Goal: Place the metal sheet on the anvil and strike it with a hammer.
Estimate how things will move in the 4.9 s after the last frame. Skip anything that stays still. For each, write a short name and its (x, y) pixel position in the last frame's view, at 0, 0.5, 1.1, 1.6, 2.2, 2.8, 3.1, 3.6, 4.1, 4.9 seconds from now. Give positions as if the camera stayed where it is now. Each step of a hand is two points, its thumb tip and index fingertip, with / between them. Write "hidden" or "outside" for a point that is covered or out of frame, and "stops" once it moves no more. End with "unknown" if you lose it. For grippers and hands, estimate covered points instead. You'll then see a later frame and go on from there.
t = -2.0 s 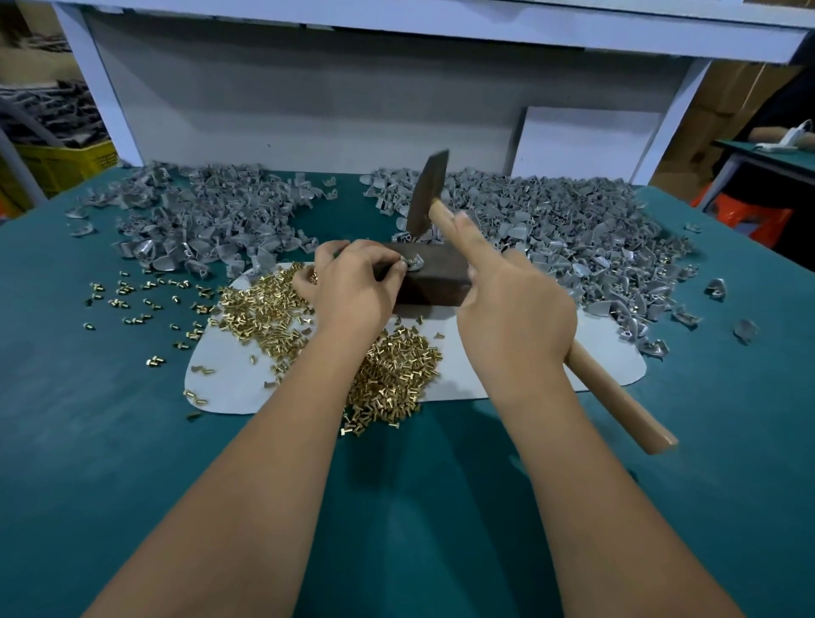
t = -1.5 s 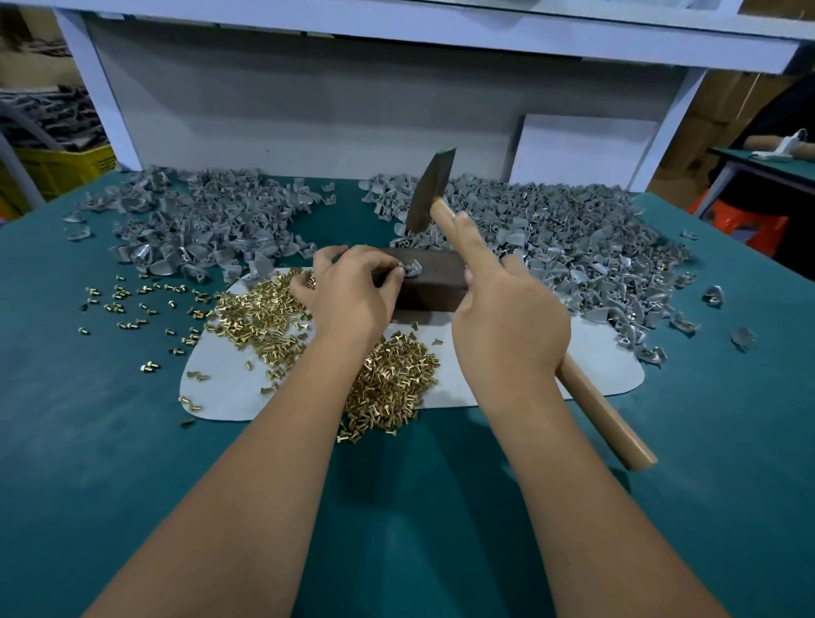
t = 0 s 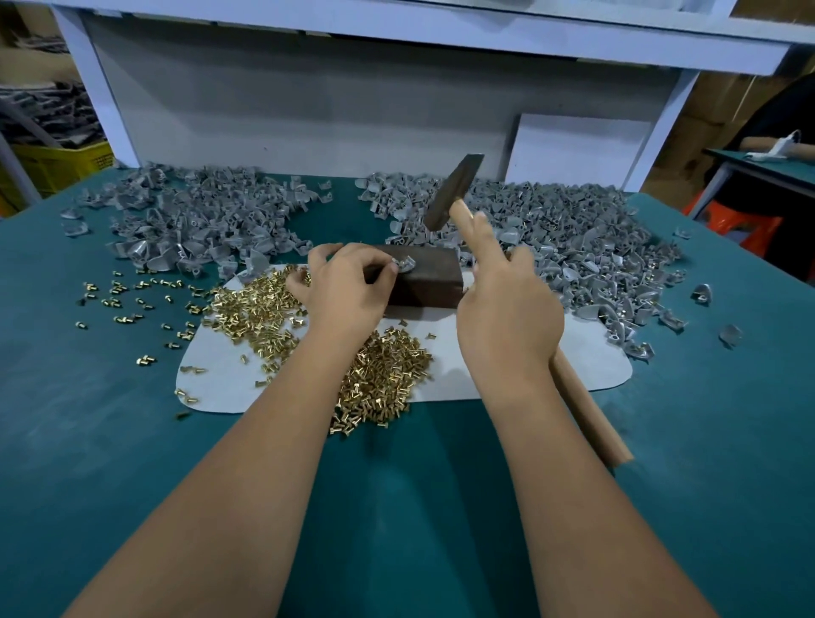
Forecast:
wooden-handled hammer: (465, 222) (504, 265) (502, 315) stops
small bent gray metal sheet: (406, 264) (402, 265) (425, 275) hidden hidden hidden hidden hidden hidden hidden
small bent gray metal sheet: hidden hidden hidden hidden hidden (300, 247) (331, 239) (412, 258) stops
left hand: (393, 259)/(394, 265) (389, 257)/(395, 266) (412, 265)/(418, 262) (402, 259)/(411, 259) (255, 278)/(267, 268) (289, 248)/(294, 241) (326, 246)/(336, 235) (410, 261)/(411, 255) (396, 254)/(409, 235) (402, 254)/(406, 242)
right hand: (487, 285)/(481, 204) (521, 302)/(527, 275) (420, 278)/(418, 255) (423, 245)/(454, 178) (304, 334)/(303, 306) (300, 331)/(311, 333) (337, 303)/(333, 298) (437, 263)/(432, 252) (432, 272)/(420, 248) (429, 271)/(421, 241)

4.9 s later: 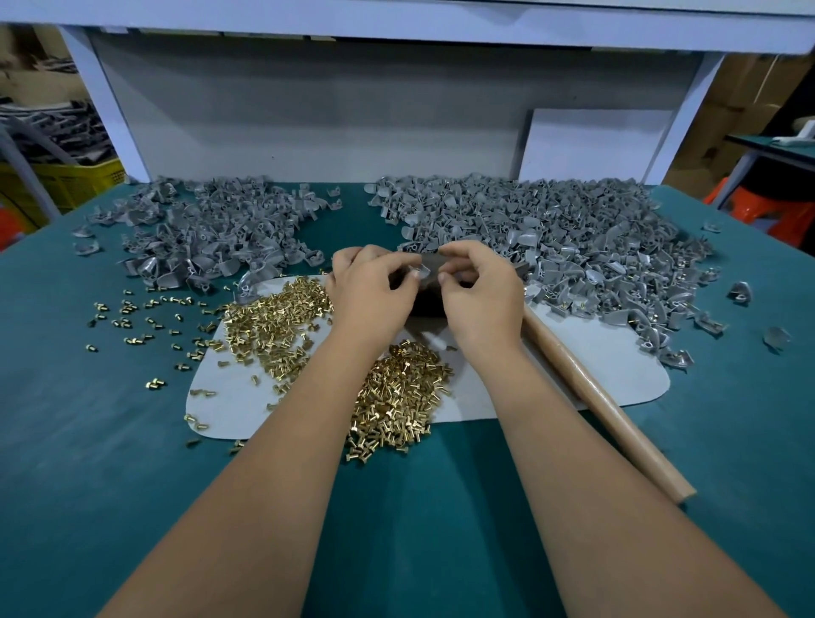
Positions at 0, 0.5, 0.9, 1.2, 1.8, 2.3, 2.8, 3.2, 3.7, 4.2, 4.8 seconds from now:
wooden-handled hammer: (546, 342) (546, 342) (546, 342) (546, 342) (546, 342) (546, 342) (546, 342) (546, 342) (546, 342) (546, 342) (513, 297)
left hand: (416, 263)/(419, 250) (422, 269)/(424, 265) (424, 271)/(416, 273) stops
right hand: (445, 280)/(436, 250) (434, 274)/(422, 232) (435, 268)/(409, 219) (445, 272)/(429, 252) (431, 270)/(427, 275) (432, 267)/(427, 277) (430, 261)/(425, 269) (429, 267)/(423, 271) (429, 267)/(424, 273) (431, 268)/(422, 270) (523, 314)/(535, 301)

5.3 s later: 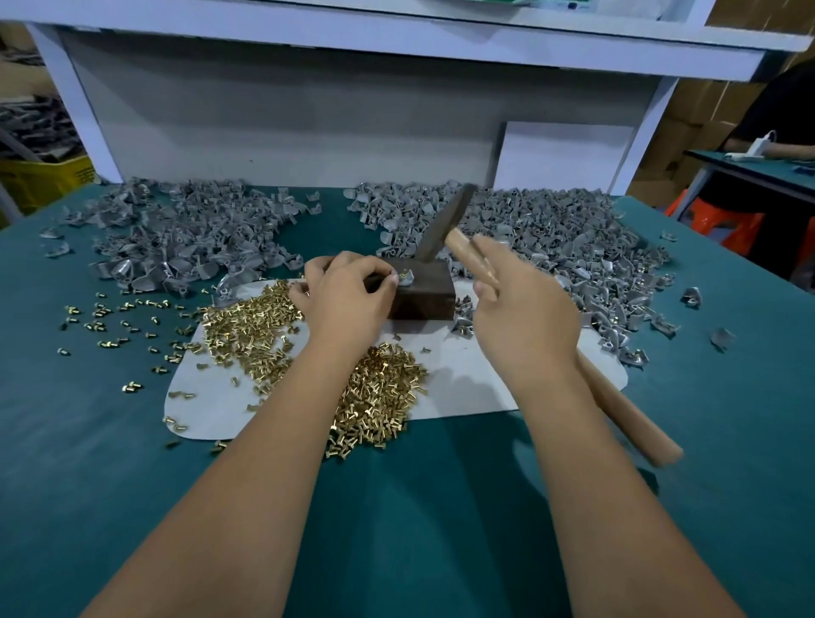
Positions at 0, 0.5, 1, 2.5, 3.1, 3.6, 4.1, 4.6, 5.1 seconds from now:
wooden-handled hammer: (467, 254) (442, 226) (438, 241) (437, 261) (488, 275) (488, 294) (513, 329) stops
small bent gray metal sheet: (405, 276) (406, 277) (407, 278) (407, 279) (404, 277) (404, 281) (423, 288) hidden hidden
left hand: (395, 268)/(394, 272) (394, 268)/(394, 272) (392, 269)/(393, 271) (394, 270)/(396, 274) (393, 270)/(397, 280) (394, 272)/(398, 277) (421, 284)/(422, 274) (386, 262)/(403, 259) (297, 263)/(315, 231)
right hand: (484, 277)/(474, 224) (468, 283)/(460, 211) (469, 297)/(452, 226) (463, 303)/(452, 232) (508, 315)/(507, 257) (490, 309)/(505, 288) (429, 288)/(423, 286) (472, 226)/(499, 189) (359, 289)/(357, 241)

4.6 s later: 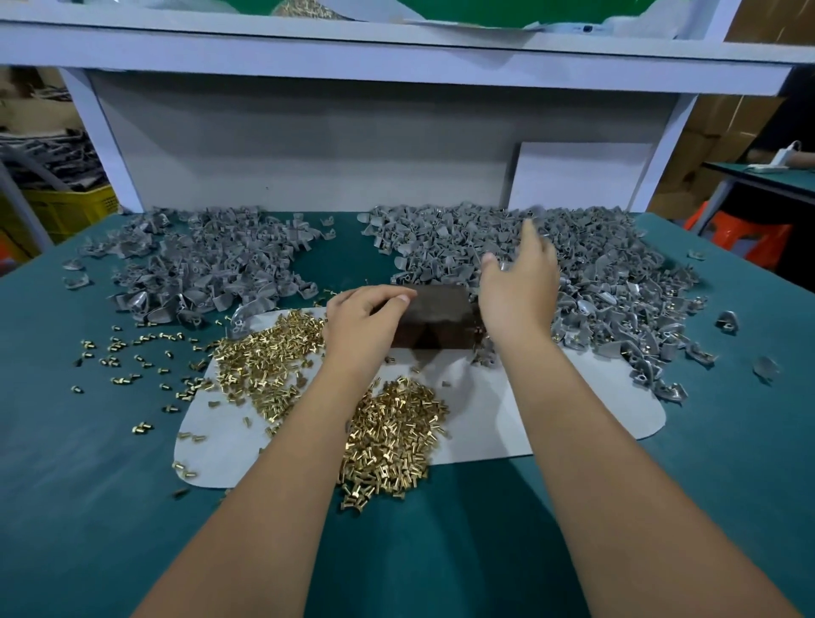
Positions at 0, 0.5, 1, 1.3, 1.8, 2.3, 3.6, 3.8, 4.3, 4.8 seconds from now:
small bent gray metal sheet: hidden hidden hidden (304, 291) (329, 287) (396, 304) (400, 310) (382, 304) (399, 307) (401, 307)
left hand: (402, 292)/(420, 289) (311, 294)/(329, 260) (252, 313)/(270, 292) (284, 292)/(297, 275) (337, 287)/(333, 270) (391, 308)/(405, 295) (397, 291)/(402, 308) (369, 283)/(379, 310) (392, 301)/(398, 307) (390, 316)/(406, 273)
right hand: (490, 253)/(518, 215) (374, 322)/(373, 273) (286, 402)/(306, 378) (299, 405)/(293, 415) (335, 375)/(317, 373) (430, 309)/(423, 280) (443, 309)/(432, 288) (440, 309)/(432, 289) (428, 313)/(416, 292) (427, 317)/(414, 291)

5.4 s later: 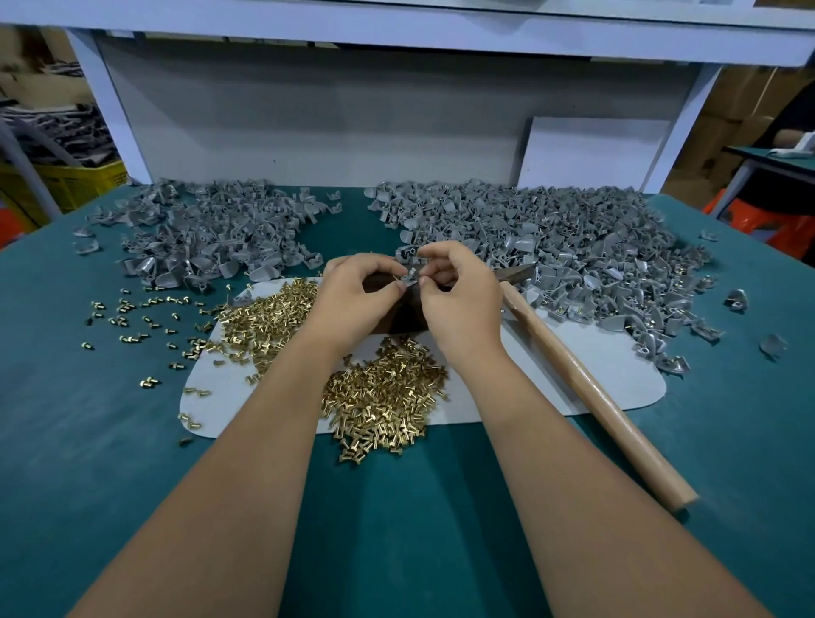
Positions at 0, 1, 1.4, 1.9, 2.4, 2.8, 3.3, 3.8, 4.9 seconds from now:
right hand: (423, 285)/(414, 257) (417, 283)/(407, 249) (422, 277)/(394, 242) (414, 285)/(411, 280) (413, 274)/(411, 280) (412, 275)/(409, 282) (410, 274)/(406, 273) (412, 272)/(408, 279) (415, 275)/(408, 280)

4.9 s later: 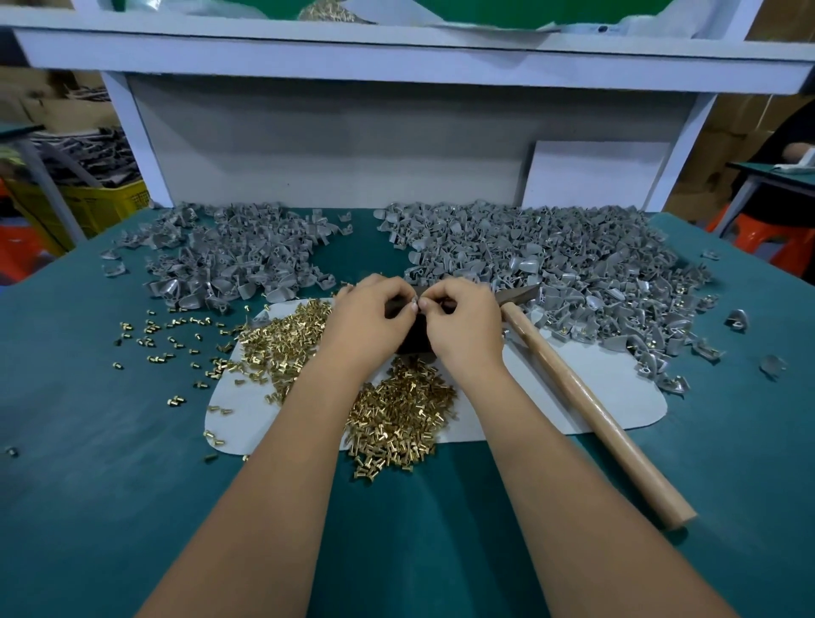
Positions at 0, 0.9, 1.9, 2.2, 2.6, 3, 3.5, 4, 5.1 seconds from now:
wooden-handled hammer: (545, 356) (538, 338) (485, 260) (488, 259) (465, 267) (464, 276) (466, 264) (483, 266) (515, 312)
right hand: (424, 296)/(417, 301) (553, 360)/(579, 370) (504, 278)/(519, 297) (520, 292)/(511, 247) (504, 324)/(482, 261) (499, 344)/(478, 280) (500, 352)/(482, 281) (511, 340)/(498, 268) (525, 332)/(527, 297)

